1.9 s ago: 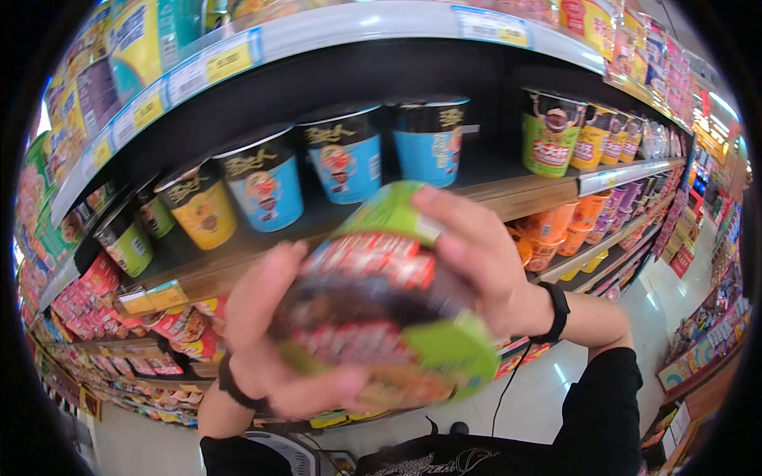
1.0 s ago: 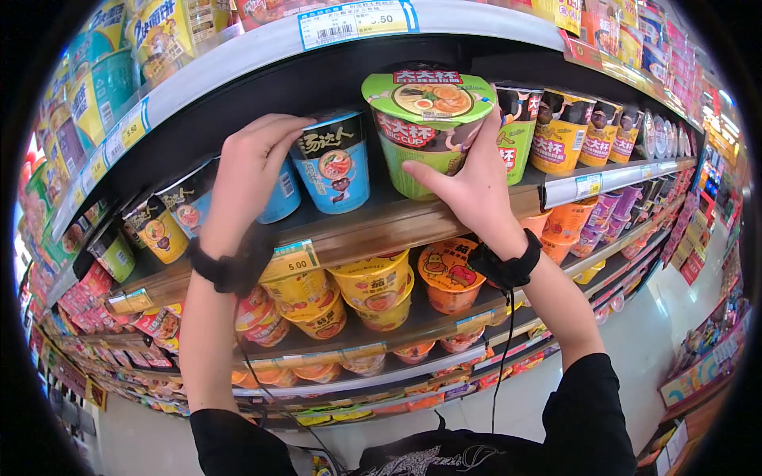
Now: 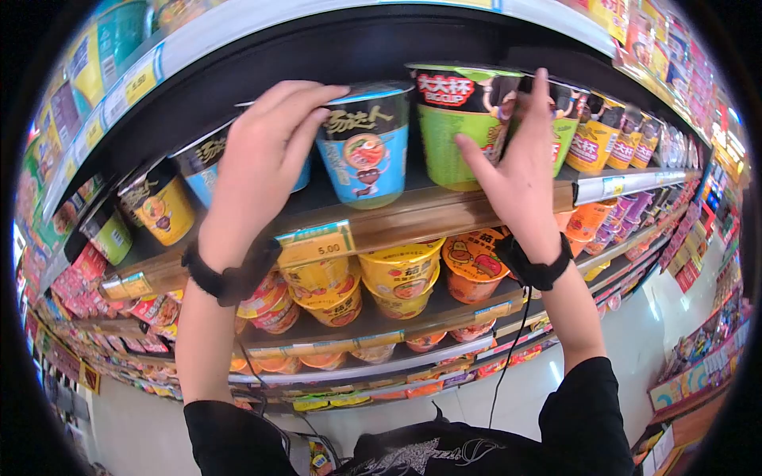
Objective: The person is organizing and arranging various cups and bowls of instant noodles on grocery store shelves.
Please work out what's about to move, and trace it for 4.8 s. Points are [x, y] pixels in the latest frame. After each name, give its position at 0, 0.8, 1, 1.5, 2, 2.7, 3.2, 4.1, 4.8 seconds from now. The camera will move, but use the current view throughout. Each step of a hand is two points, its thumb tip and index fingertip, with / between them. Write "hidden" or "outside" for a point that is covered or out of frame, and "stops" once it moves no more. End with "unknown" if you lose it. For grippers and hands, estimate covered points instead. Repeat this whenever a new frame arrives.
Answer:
large green Big Cup noodle cup: [462, 125] [434, 133] stops
blue noodle cup with black top: [366, 145] [349, 144] stops
blue noodle cup with black top: [298, 167] [298, 167] [298, 167] [298, 167] [268, 145] [251, 161] [239, 178] [249, 173] [246, 170]
blue noodle cup with black top: [205, 167] [205, 167] [205, 167] [205, 167] [205, 167] [205, 167] [206, 182] [245, 162] [245, 162]
green noodle cup with black top: [107, 232] [107, 232] [107, 232] [107, 232] [107, 232] [104, 238] hidden hidden [82, 265]
left hand: [316, 117]/[334, 94] [271, 272]/[256, 244] [270, 274]/[255, 242] [138, 249]/[115, 225] [156, 208]/[125, 182] [96, 210]/[88, 192] [132, 188]/[127, 166] [133, 171]/[125, 161] [120, 177]/[124, 167]
right hand: [467, 140]/[544, 77] [327, 249]/[311, 228] [317, 237]/[313, 230] [252, 250]/[240, 242] [245, 125]/[258, 85] [218, 166]/[236, 108] [172, 186]/[201, 129] [228, 162]/[243, 116] [115, 219]/[123, 164]

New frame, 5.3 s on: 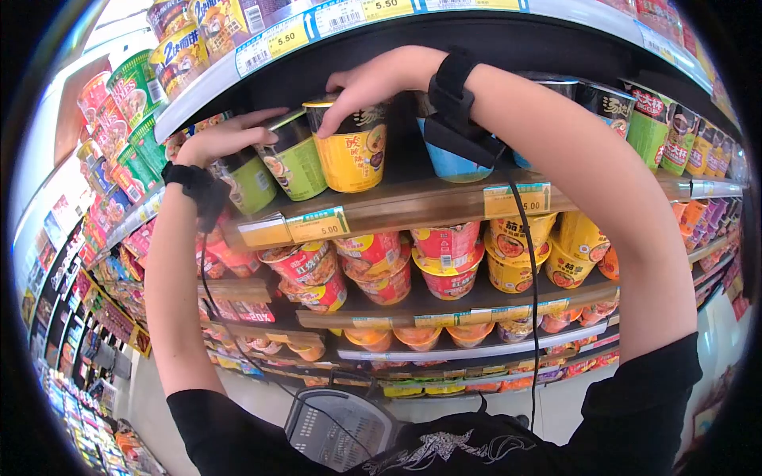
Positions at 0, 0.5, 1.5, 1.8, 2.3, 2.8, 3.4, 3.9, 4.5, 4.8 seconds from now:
yellow noodle cup with black top: [350, 143] [367, 149] stops
green noodle cup with black top: [246, 181] [246, 181] [238, 184] [231, 191] [232, 186] [225, 174] [236, 190] [238, 191] [226, 208] [227, 210]
left hand: [275, 138]/[286, 112] [276, 135]/[283, 118] [248, 129]/[240, 133] [241, 137]/[235, 136] [231, 159]/[227, 140] [216, 125]/[215, 140] [228, 146]/[229, 148] [243, 149]/[233, 162] [243, 163]/[236, 170] [238, 170]/[217, 162]
right hand: [320, 144]/[337, 100] [320, 142]/[357, 103] [358, 127]/[379, 63] [402, 257]/[403, 180] [493, 302]/[487, 247] [524, 292]/[517, 247] [520, 294]/[514, 252] [520, 297]/[516, 256] [305, 171]/[286, 146] [277, 137]/[272, 123]

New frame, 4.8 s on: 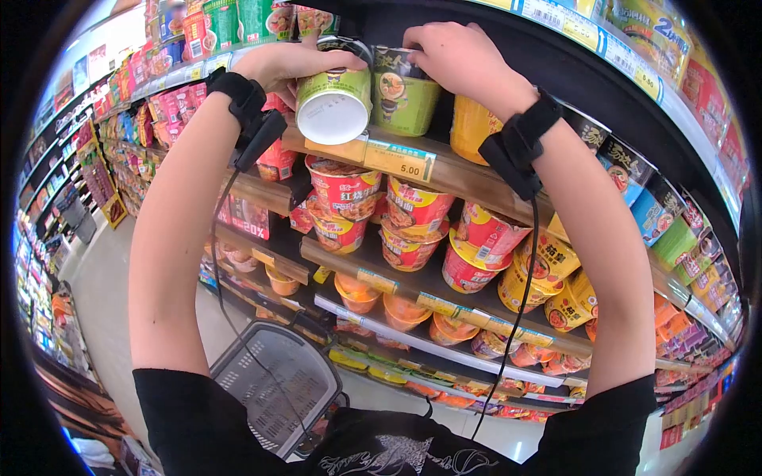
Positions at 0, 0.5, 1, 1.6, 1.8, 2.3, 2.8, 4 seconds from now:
green noodle cup with black top: [405, 92] [416, 86] [412, 88] [411, 87] [409, 87] [397, 87] [418, 97] [423, 92]
green noodle cup with black top: [333, 95] [331, 95] [331, 95] [331, 70] [336, 73] [334, 78] [337, 78] [339, 82]
left hand: [357, 67]/[321, 52] [350, 67]/[307, 43] [351, 70]/[315, 44] [347, 47]/[319, 35] [357, 45]/[320, 38] [358, 53]/[315, 44] [365, 58]/[325, 32] [359, 76]/[306, 30]
right hand: [414, 62]/[412, 48] [442, 36]/[443, 38] [436, 37]/[432, 41] [429, 40]/[430, 45] [426, 42]/[427, 45] [389, 94]/[399, 32] [420, 118]/[410, 85] [432, 57]/[433, 55]

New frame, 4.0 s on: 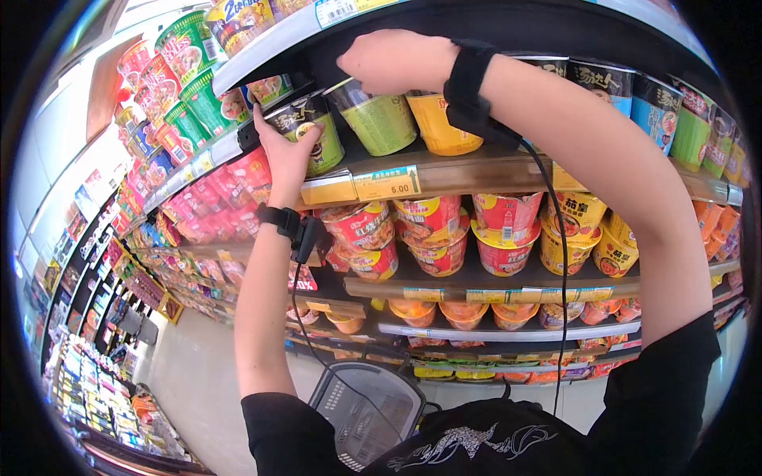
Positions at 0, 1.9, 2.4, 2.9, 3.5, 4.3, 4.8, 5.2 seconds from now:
yellow noodle cup with black top: [445, 119] [430, 104] [445, 113] stops
green noodle cup with black top: [374, 115] [378, 118] [375, 120] [372, 122] [376, 153] stops
green noodle cup with black top: [308, 134] [313, 150] [313, 150] [313, 150] [313, 150] [313, 150] hidden hidden
red braised beef noodle bowl: [356, 224] [356, 224] [356, 224] [356, 224] [356, 224] [332, 287] [389, 309] [397, 308]
left hand: [319, 125]/[255, 106] [365, 93]/[344, 79] unknown
right hand: [365, 80]/[366, 76] [405, 47]/[411, 60] unknown

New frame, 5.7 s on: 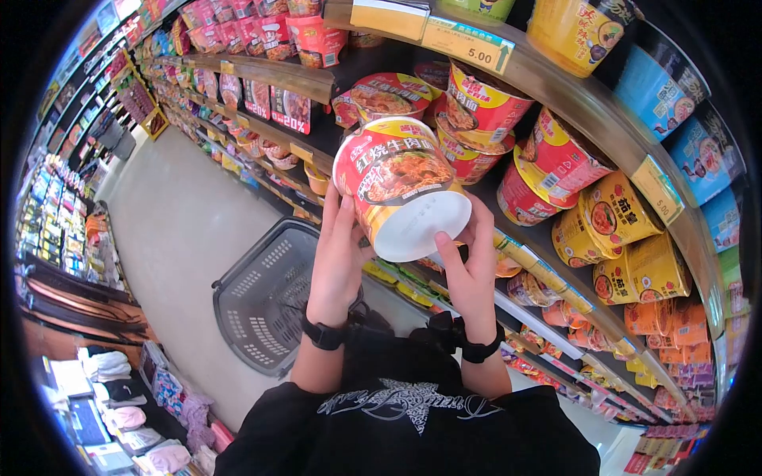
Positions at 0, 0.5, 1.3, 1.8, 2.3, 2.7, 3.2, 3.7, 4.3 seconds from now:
red braised beef noodle bowl: [399, 188] [446, 229] [451, 259] [369, 261] [289, 255] [284, 262] [294, 268] hidden hidden
left hand: [346, 196]/[343, 173] [415, 269]/[399, 210] [433, 282]/[406, 251] [361, 288]/[338, 261] [277, 261]/[277, 257] [277, 264]/[278, 265] [288, 289]/[294, 293] [295, 216]/[297, 205] [379, 128]/[363, 91]
right hand: [440, 231]/[464, 198] [499, 233]/[486, 207] [487, 248]/[469, 230] [401, 267]/[398, 242] [304, 258]/[310, 248] [291, 262]/[296, 264] [296, 276]/[299, 281] [345, 197]/[344, 189] [388, 146]/[426, 116]

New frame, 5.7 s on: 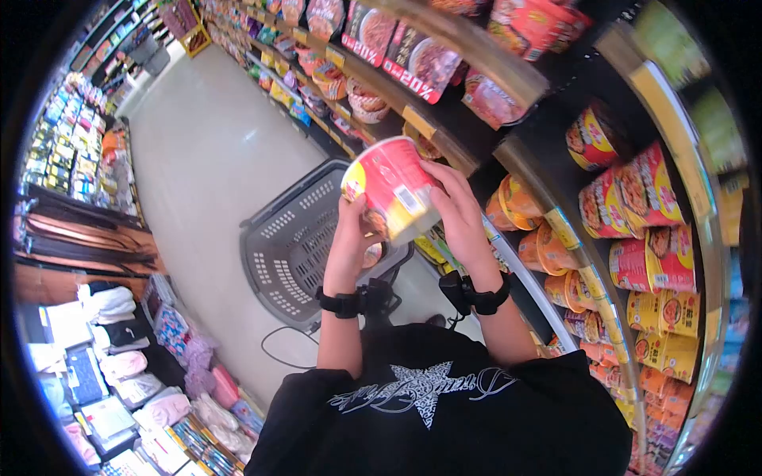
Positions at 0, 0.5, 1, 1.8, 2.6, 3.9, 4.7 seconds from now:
red braised beef noodle bowl: [391, 190] [347, 224] [353, 227] [480, 274] hidden hidden hidden
red braised beef noodle bowl: [651, 187] [651, 187] [651, 187] [651, 187] [570, 204] [358, 216] [373, 234]
left hand: [352, 193]/[368, 186] [332, 238]/[336, 226] [345, 260]/[347, 261] [623, 214]/[630, 171] [533, 187]/[535, 171] [334, 216]/[350, 216] [359, 204]/[322, 201]
right hand: [432, 194]/[427, 168] [368, 216]/[369, 215] [367, 239]/[366, 241] [655, 246]/[671, 236] [616, 254]/[624, 211] [377, 204]/[374, 204] [439, 216]/[431, 215]

